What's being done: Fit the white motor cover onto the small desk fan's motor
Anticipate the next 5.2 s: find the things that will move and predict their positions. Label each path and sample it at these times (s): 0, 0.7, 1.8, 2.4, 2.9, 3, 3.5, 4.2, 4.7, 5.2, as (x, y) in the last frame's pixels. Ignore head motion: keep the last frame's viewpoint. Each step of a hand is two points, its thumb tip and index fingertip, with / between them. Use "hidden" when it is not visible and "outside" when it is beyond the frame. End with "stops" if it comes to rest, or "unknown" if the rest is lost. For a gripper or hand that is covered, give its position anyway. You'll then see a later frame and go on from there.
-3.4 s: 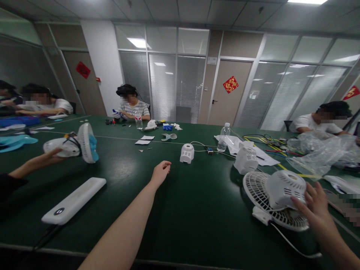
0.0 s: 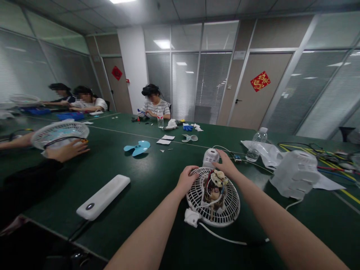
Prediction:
small white desk fan with motor: (213, 197) (213, 191) (217, 209) stops
white vented motor cover: (211, 158) (247, 159) (220, 181) stops
left hand: (198, 174)/(199, 168) (199, 172)/(199, 168) (221, 200)/(212, 167) (220, 203)/(213, 167) (218, 198)/(215, 169) (217, 197)/(215, 170) (217, 197)/(214, 169) (216, 201)/(215, 169) (214, 204)/(213, 172) (214, 203)/(211, 171)
right hand: (213, 162)/(215, 150) (249, 171)/(266, 156) (230, 196)/(237, 171) (231, 205)/(236, 171) (232, 206)/(235, 173) (232, 206)/(235, 173) (232, 204)/(234, 172) (234, 207)/(234, 173) (233, 208)/(234, 173) (232, 209)/(233, 174)

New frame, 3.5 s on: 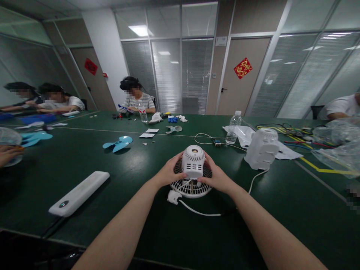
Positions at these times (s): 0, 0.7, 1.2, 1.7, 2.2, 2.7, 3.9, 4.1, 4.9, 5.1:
left hand: (187, 175)/(185, 151) (186, 178)/(186, 151) (184, 181)/(185, 154) (184, 181)/(184, 154) (185, 180)/(185, 154) (185, 181)/(185, 155) (184, 185)/(186, 157) (186, 181)/(185, 153) stops
right hand: (200, 179)/(203, 151) (201, 181)/(203, 153) (200, 182)/(203, 153) (199, 183)/(202, 153) (198, 180)/(201, 153) (199, 181)/(201, 154) stops

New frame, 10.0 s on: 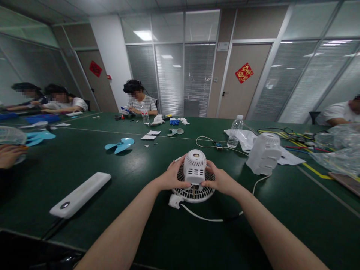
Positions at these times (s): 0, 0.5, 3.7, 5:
small white desk fan with motor: (193, 191) (190, 187) hidden (300, 225)
white vented motor cover: (195, 167) (195, 166) hidden (270, 137)
left hand: (190, 185)/(187, 154) (177, 160)/(176, 148) (177, 169)/(180, 166) (176, 167)/(179, 164)

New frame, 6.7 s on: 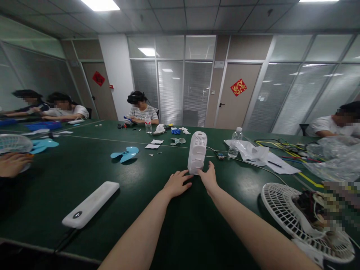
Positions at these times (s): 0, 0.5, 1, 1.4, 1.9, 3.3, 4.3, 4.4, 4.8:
small white desk fan with motor: (304, 219) (304, 219) (261, 209) (206, 200) (200, 202) (195, 194) (198, 197) (198, 197) (204, 203)
white vented motor cover: (199, 140) (199, 140) (199, 140) (199, 140) (199, 140) (199, 140) (205, 175) (203, 179) (203, 181)
left hand: (191, 183)/(193, 176) (194, 185)/(193, 173) (193, 185)/(193, 175) (187, 173)/(189, 171) (182, 171)/(182, 175) (184, 170)/(184, 170) (185, 170)/(184, 170) (184, 169)/(184, 170) (193, 170)/(194, 165)

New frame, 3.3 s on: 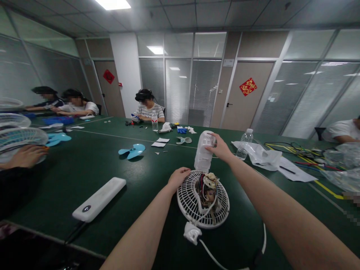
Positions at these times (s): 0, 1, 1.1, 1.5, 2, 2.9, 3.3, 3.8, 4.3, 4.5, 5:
small white desk fan with motor: (204, 198) (205, 201) (205, 201) (213, 209) stops
white vented motor cover: (208, 141) (214, 179) (212, 182) stops
left hand: (191, 171)/(191, 171) (192, 171)/(191, 171) (191, 170)/(191, 171) (202, 172)/(202, 167) (212, 211)/(204, 165) (206, 206)/(205, 172) (206, 206)/(206, 173) (205, 206)/(205, 173) (204, 207)/(204, 173) (205, 207)/(204, 173) (207, 206)/(206, 171)
right hand: (207, 147)/(209, 135) (221, 192)/(228, 168) (218, 195)/(223, 169) (218, 198)/(224, 173) (220, 205)/(226, 173) (220, 204)/(222, 175) (219, 205)/(222, 174) (219, 205)/(220, 175) (219, 205)/(219, 177) (218, 205)/(219, 179) (218, 201)/(222, 173)

